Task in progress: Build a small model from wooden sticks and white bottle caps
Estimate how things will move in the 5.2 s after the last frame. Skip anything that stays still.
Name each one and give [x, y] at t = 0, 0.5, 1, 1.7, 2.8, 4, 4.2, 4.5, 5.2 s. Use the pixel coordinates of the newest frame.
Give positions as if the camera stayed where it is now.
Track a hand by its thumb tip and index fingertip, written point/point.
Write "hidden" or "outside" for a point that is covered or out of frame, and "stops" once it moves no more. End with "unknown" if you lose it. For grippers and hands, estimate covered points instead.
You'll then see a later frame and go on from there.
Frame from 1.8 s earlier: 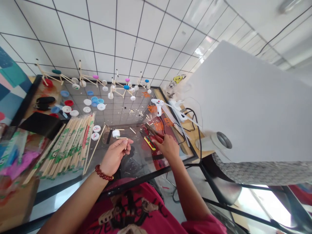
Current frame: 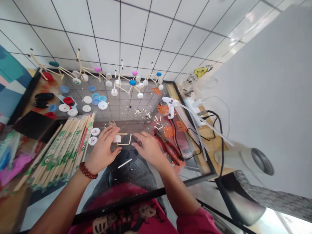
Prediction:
right hand: [134, 143]/[131, 137] [132, 141]/[128, 136] [131, 143]/[128, 139] [131, 142]/[130, 143] [130, 140]/[126, 139] [126, 139]/[130, 138] [128, 137]/[130, 138] [129, 137]/[130, 139] [131, 141]/[127, 135]

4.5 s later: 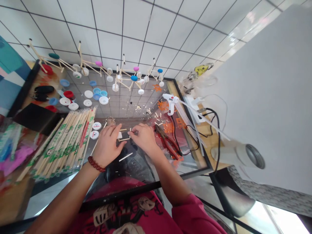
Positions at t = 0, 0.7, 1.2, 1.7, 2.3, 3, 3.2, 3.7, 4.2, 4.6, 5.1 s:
red-handled pliers: [165, 140] [165, 140] [165, 140] [165, 140] [165, 140] [165, 138] [168, 138] [142, 154] [143, 156] [141, 157] [144, 151]
white bottle cap with two sticks attached: [120, 135] [120, 134] [119, 133] [119, 133] [120, 141] [117, 150] [115, 149] [116, 152] [117, 156] [117, 157] [118, 158]
left hand: [123, 139]/[123, 125] [123, 137]/[122, 124] [123, 137]/[122, 124] [123, 137]/[122, 124] [130, 144]/[119, 123] [126, 142]/[120, 142] [123, 142]/[122, 139] [125, 144]/[123, 142] [127, 146]/[125, 145] [129, 148]/[125, 148] [131, 149]/[126, 149]
right hand: [129, 132]/[131, 134] [132, 136]/[128, 130] [131, 136]/[128, 130] [131, 134]/[128, 129] [131, 137]/[130, 141] [167, 149]/[169, 149] [169, 146]/[171, 152] [144, 169]/[141, 165] [143, 168]/[142, 166] [142, 168]/[144, 168] [148, 163]/[145, 147]

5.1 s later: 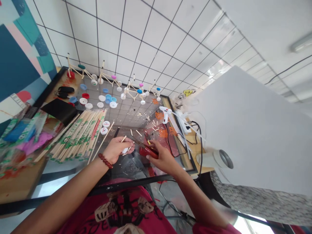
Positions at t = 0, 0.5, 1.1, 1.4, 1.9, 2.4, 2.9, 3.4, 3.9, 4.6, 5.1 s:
red-handled pliers: [146, 148] [146, 148] [144, 149] [144, 150] [144, 147] [154, 142] [161, 142] [164, 141] [164, 141] [164, 141] [160, 141]
white bottle cap with two sticks attached: [125, 150] [125, 150] [124, 153] [124, 153] [125, 151] [123, 149] [123, 144] [124, 145] [126, 147] [124, 144] [123, 148]
left hand: [136, 144]/[132, 143] [137, 145]/[132, 147] [139, 146]/[129, 150] [137, 148]/[131, 150] [137, 146]/[132, 149] [137, 140]/[133, 143] [130, 138]/[134, 139] [129, 143]/[137, 142] [131, 142]/[135, 143] [135, 147]/[134, 150] [136, 140]/[131, 140]
right hand: [148, 157]/[146, 145] [152, 158]/[147, 150] [148, 157]/[147, 156] [149, 158]/[144, 156] [148, 156]/[145, 148] [153, 150]/[154, 141] [160, 147]/[165, 142] [137, 144]/[135, 142] [136, 145]/[137, 146] [135, 148]/[140, 154] [160, 151]/[163, 149]

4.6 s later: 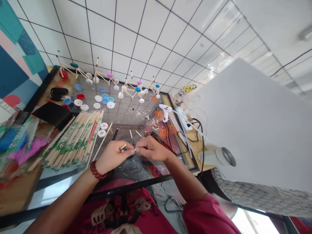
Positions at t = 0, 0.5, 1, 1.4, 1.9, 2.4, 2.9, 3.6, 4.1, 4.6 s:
red-handled pliers: [161, 142] [160, 142] [163, 143] [143, 151] [145, 152] [143, 152] [143, 150] [143, 145] [143, 147] [151, 139]
white bottle cap with two sticks attached: [122, 148] [122, 152] [122, 151] [123, 153] [122, 154] [122, 156] [122, 155] [124, 151] stops
left hand: [134, 151]/[134, 153] [135, 144]/[130, 143] [135, 143]/[130, 143] [137, 146]/[131, 146] [136, 146]/[129, 148] [138, 148]/[131, 149] [136, 145]/[129, 148] [135, 144]/[133, 149] [133, 145]/[133, 152] [133, 141]/[132, 143]
right hand: [134, 152]/[140, 157] [160, 152]/[164, 150] [159, 152]/[161, 158] [144, 162]/[139, 159] [145, 163]/[141, 159] [144, 163]/[144, 163] [143, 158]/[151, 161] [147, 153]/[149, 153] [145, 152]/[148, 151] [149, 146]/[150, 143]

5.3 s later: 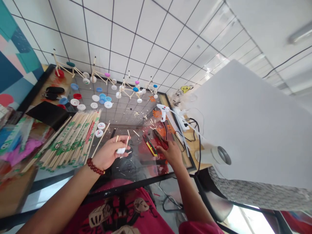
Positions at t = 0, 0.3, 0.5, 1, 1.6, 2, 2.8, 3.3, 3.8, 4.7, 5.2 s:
white bottle cap with two sticks attached: [121, 150] [125, 146] [126, 149] [123, 147] [122, 144] [122, 145] [124, 145] [113, 135] [117, 135] [121, 135] [122, 134]
left hand: [127, 144]/[129, 139] [129, 140]/[130, 138] [133, 142]/[132, 141] [136, 145]/[131, 143] [135, 148]/[130, 139] [134, 148]/[130, 139] [136, 150]/[131, 137] [123, 138]/[118, 126] [124, 138]/[120, 128] [124, 138]/[124, 128] [124, 139]/[125, 127]
right hand: [158, 145]/[164, 142] [158, 146]/[164, 143] [159, 145]/[161, 140] [138, 151]/[135, 153] [136, 147]/[134, 149] [136, 147]/[136, 150] [136, 147]/[134, 151] [137, 138]/[133, 135] [131, 137]/[128, 130] [132, 141]/[129, 133] [132, 141]/[129, 131]

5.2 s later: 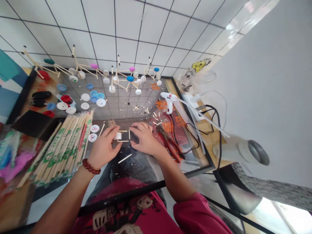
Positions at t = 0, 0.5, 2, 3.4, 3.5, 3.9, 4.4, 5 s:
red-handled pliers: [169, 142] [169, 142] [169, 142] [166, 138] [166, 138] [167, 154] [149, 169] [147, 170]
short wooden stick: [129, 135] [129, 136] [130, 138] [127, 166] [129, 174] [128, 169] [120, 171] [120, 176]
left hand: [121, 142]/[121, 128] [122, 141]/[123, 130] [123, 144]/[121, 128] [135, 158]/[133, 157] [138, 163]/[132, 164] [135, 160]/[136, 160] [134, 160]/[133, 160] [138, 166]/[131, 167]
right hand: [132, 142]/[128, 131] [132, 141]/[127, 133] [134, 139]/[129, 133] [168, 149]/[171, 147] [168, 147]/[170, 149] [165, 164]/[167, 167] [149, 189]/[145, 180] [147, 190]/[143, 182]

